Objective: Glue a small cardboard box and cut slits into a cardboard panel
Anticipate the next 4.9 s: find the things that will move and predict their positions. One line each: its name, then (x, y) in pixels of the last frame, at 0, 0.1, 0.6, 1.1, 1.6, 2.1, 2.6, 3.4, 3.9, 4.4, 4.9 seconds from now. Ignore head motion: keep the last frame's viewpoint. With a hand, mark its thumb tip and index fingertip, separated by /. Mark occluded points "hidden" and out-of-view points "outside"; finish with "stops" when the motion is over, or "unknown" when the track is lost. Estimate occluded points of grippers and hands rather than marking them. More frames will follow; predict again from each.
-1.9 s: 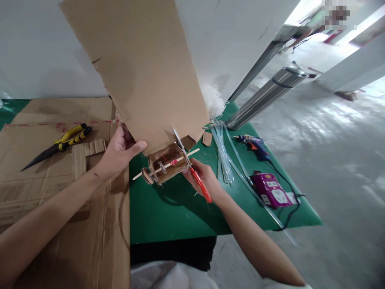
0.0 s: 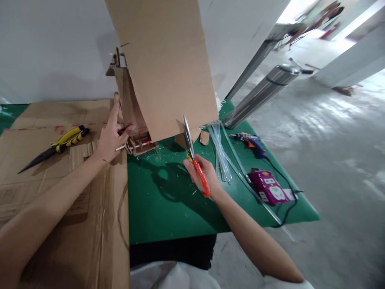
large cardboard panel: (168, 64) (168, 64) (165, 65) (157, 63) (146, 57) (141, 53) (143, 61) (146, 64) (147, 65) (152, 64) (153, 67)
scissors with red and yellow handles: (193, 157) (193, 157) (193, 161) (190, 162) (188, 164) (187, 165) stops
small cardboard box with skewers: (131, 112) (129, 108) (138, 138) (132, 135) hidden hidden hidden hidden hidden hidden hidden
left hand: (134, 129)/(117, 101) (134, 126)/(117, 99) (140, 132)/(140, 119) (136, 131)/(126, 116) (165, 144)/(163, 143) (165, 140)/(166, 133) (164, 143)/(164, 140) (166, 146)/(166, 132) (165, 148)/(166, 145) (167, 154)/(171, 146) (170, 155)/(175, 150)
right hand: (181, 161)/(192, 169) (181, 161)/(192, 169) (181, 166)/(189, 170) (178, 168)/(189, 170) (178, 170)/(187, 173) (180, 176)/(180, 175) (177, 174)/(182, 175) (174, 172)/(187, 179) (174, 173)/(187, 180) (178, 175)/(181, 177) (179, 174)/(181, 176)

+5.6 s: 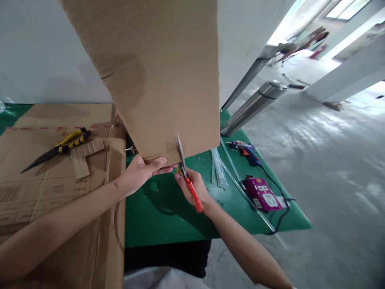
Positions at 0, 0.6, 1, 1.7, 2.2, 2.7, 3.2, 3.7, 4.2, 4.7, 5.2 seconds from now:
large cardboard panel: (159, 76) (153, 81) (157, 79) (162, 80) (159, 79) (159, 80) (165, 83) (165, 81) (157, 84) (164, 86) (168, 89)
left hand: (169, 159)/(172, 154) (161, 147)/(160, 138) (164, 148)/(163, 140) (166, 150)/(165, 142) (165, 150)/(162, 137) (166, 151)/(163, 136) (170, 154)/(167, 139) (169, 157)/(168, 145) (157, 140)/(157, 133) (164, 147)/(164, 141) (164, 148)/(163, 140)
right hand: (173, 175)/(181, 182) (172, 176)/(182, 184) (172, 179)/(175, 179) (173, 175)/(183, 185) (171, 177)/(183, 187) (172, 177)/(180, 186) (171, 178)/(180, 187) (170, 177)/(183, 187) (170, 179)/(180, 188) (167, 188)/(174, 185) (168, 183)/(180, 190)

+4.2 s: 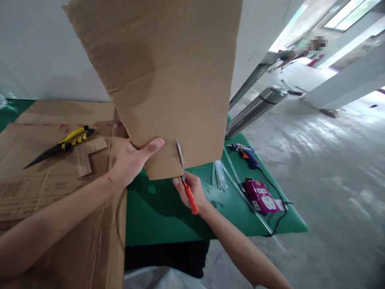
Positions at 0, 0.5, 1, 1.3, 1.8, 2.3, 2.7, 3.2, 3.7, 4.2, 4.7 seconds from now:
large cardboard panel: (165, 84) (173, 87) (175, 90) (175, 91) (173, 92) (180, 95) (182, 92) (170, 85) (114, 68) (174, 152) (178, 150)
scissors with red and yellow handles: (184, 177) (186, 179) (186, 178) (187, 178) (186, 177) (189, 177) (189, 177) (184, 180) (213, 170) (235, 165) (234, 161)
left hand: (163, 140)/(162, 132) (170, 146)/(169, 141) (170, 147)/(168, 140) (168, 148)/(168, 141) (170, 148)/(168, 142) (175, 151)/(171, 139) (174, 151)/(172, 145) (160, 137)/(161, 135) (102, 83)/(106, 81) (156, 158)/(154, 154) (158, 156)/(162, 150)
right hand: (172, 179)/(182, 188) (170, 187)/(176, 185) (170, 183)/(182, 190) (170, 182)/(184, 191) (174, 183)/(184, 191) (176, 183)/(189, 192) (175, 184)/(187, 192) (178, 192)/(177, 187) (196, 171)/(198, 174) (209, 166)/(207, 168) (208, 164)/(207, 164)

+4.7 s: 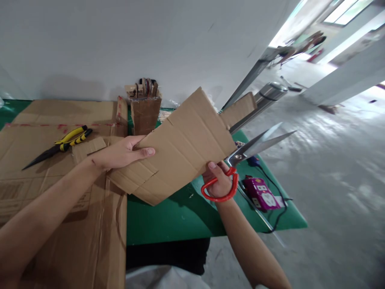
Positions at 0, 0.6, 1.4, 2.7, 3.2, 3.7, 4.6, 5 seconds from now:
large cardboard panel: (177, 149) (173, 132) hidden (141, 99) (144, 107) (149, 112) stops
scissors with red and yellow handles: (235, 159) hidden hidden (192, 168) (189, 166) (186, 165) stops
left hand: (158, 155)/(161, 149) (162, 173)/(189, 154) (188, 211)/(184, 203) (151, 149)/(167, 157) (151, 143)/(165, 148) (153, 144)/(166, 154) (155, 144)/(164, 158) (155, 144)/(164, 158)

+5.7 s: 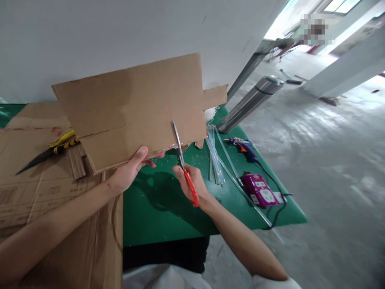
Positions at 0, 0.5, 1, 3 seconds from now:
large cardboard panel: (138, 110) (138, 109) (139, 110) (148, 108)

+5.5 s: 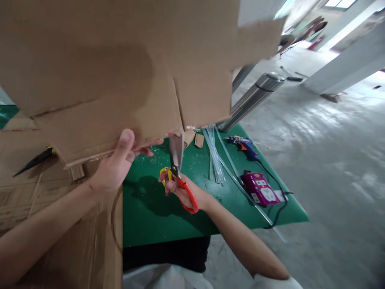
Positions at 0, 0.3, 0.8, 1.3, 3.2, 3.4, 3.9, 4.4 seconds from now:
large cardboard panel: hidden (106, 66) (144, 108) (158, 130) (222, 201) (202, 199) (192, 185) (196, 156)
scissors with red and yellow handles: (176, 173) (177, 170) (310, 188) (213, 160) (266, 160) (259, 167) (268, 179) (242, 249)
right hand: (166, 182)/(162, 183) (170, 182)/(166, 187) (324, 216)/(244, 201) (215, 171)/(188, 176) (265, 177)/(206, 183) (234, 177)/(227, 177) (232, 191)/(231, 183) (217, 215)/(215, 221)

